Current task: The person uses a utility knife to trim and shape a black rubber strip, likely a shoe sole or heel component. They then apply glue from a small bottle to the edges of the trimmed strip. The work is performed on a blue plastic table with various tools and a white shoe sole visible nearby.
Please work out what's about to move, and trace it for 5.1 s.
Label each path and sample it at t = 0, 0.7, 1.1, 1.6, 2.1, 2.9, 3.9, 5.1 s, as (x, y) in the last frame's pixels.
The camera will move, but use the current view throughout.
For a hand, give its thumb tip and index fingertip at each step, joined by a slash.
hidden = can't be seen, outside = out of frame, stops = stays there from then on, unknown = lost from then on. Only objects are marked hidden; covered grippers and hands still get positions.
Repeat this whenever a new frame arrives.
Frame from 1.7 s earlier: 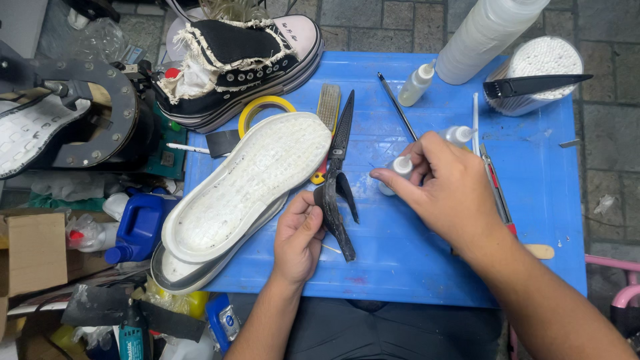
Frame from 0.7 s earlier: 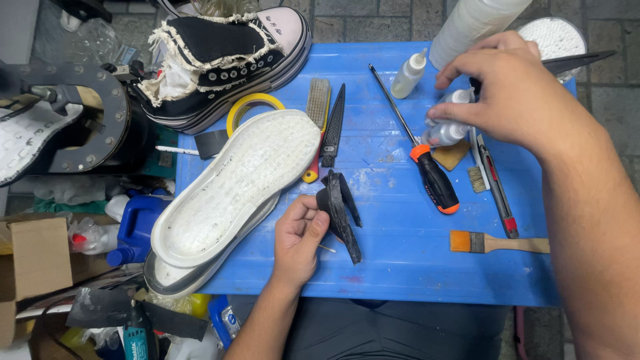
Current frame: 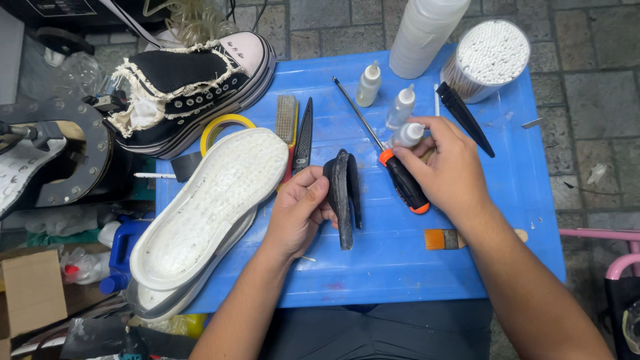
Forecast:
glue bottle labelled PVC: (407, 138) (394, 227) (393, 232) (394, 239) (392, 234) (392, 239) (395, 232) (392, 230)
left hand: (323, 178)/(337, 181) (324, 183)/(334, 185) (324, 184)/(335, 185) (324, 186)/(335, 187) (325, 186)/(336, 187) (325, 186)/(335, 189) (323, 186)/(335, 189) (326, 190)/(334, 194)
right hand: (395, 149)/(409, 123) (397, 246)/(385, 208) (400, 246)/(385, 211) (403, 253)/(388, 218) (397, 249)/(383, 216) (397, 252)/(382, 219) (394, 248)/(381, 214) (396, 244)/(384, 211)

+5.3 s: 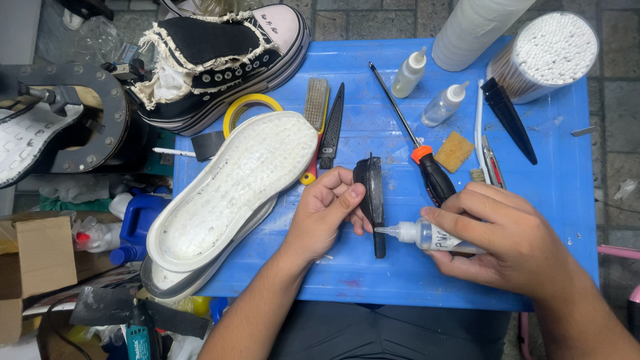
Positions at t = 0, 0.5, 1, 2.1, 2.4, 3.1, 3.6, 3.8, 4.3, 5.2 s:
curved black rubber strip: (372, 201) (376, 207) (375, 205) (377, 209) (377, 211) (378, 211) (381, 208) (382, 208) (380, 212) (385, 208)
glue bottle labelled PVC: (436, 236) (440, 220) (435, 240) (441, 218) (440, 225) (449, 215) (447, 218) (449, 217) (451, 213) (451, 219)
left hand: (357, 187)/(364, 191) (362, 193)/(372, 196) (358, 190)/(371, 193) (366, 197)/(376, 200) (363, 196)/(375, 201) (364, 198)/(374, 202) (367, 206)/(376, 207) (368, 208)/(376, 209) (367, 203)/(375, 205) (371, 213)/(378, 210)
right hand: (432, 251)/(424, 215) (432, 234)/(428, 199) (428, 248)/(421, 213) (434, 232)/(431, 197) (432, 234)/(426, 200) (438, 229)/(436, 194) (440, 228)/(437, 193) (440, 226)/(439, 191) (441, 226)/(439, 191) (444, 227)/(445, 191)

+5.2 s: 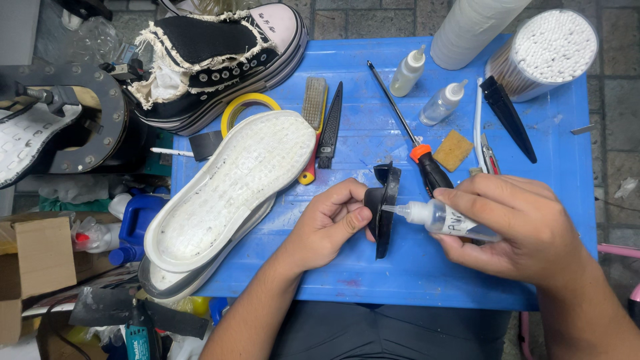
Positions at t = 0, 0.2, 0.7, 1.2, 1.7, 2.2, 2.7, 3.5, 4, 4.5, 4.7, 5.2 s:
curved black rubber strip: (382, 208) (383, 207) (387, 204) (384, 208) (384, 207) (385, 194) (381, 190) (393, 181) (384, 199) (377, 190) (372, 180) (367, 177)
glue bottle labelled PVC: (448, 219) (453, 211) (461, 210) (456, 204) (453, 213) (455, 210) (464, 219) (461, 213) (433, 221) (447, 209) (443, 215) (428, 213)
left hand: (367, 213)/(375, 210) (370, 216)/(377, 213) (372, 218)/(382, 203) (367, 210)/(376, 210) (368, 213)/(378, 211) (372, 218)/(374, 214) (379, 229)/(382, 223) (382, 225)/(388, 215) (363, 196)/(383, 192) (365, 200)/(382, 202) (354, 192)/(370, 197) (351, 193)/(363, 190)
right hand: (441, 227)/(441, 192) (445, 221)/(447, 184) (448, 225)/(452, 182) (446, 219)/(448, 179) (443, 225)/(445, 185) (446, 226)/(448, 185) (448, 235)/(450, 185) (414, 225)/(432, 209) (391, 232)/(409, 221) (407, 222)/(420, 212) (409, 232)/(418, 215) (417, 233)/(416, 193)

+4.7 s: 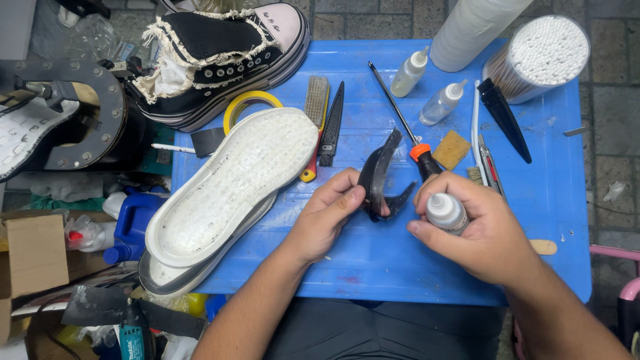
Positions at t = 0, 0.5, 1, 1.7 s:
glue bottle labelled PVC: (447, 213) (433, 211) (433, 215) (433, 221)
right hand: (414, 230)/(422, 213) (422, 231)/(422, 191) (422, 231)/(419, 190) (423, 235)/(422, 196)

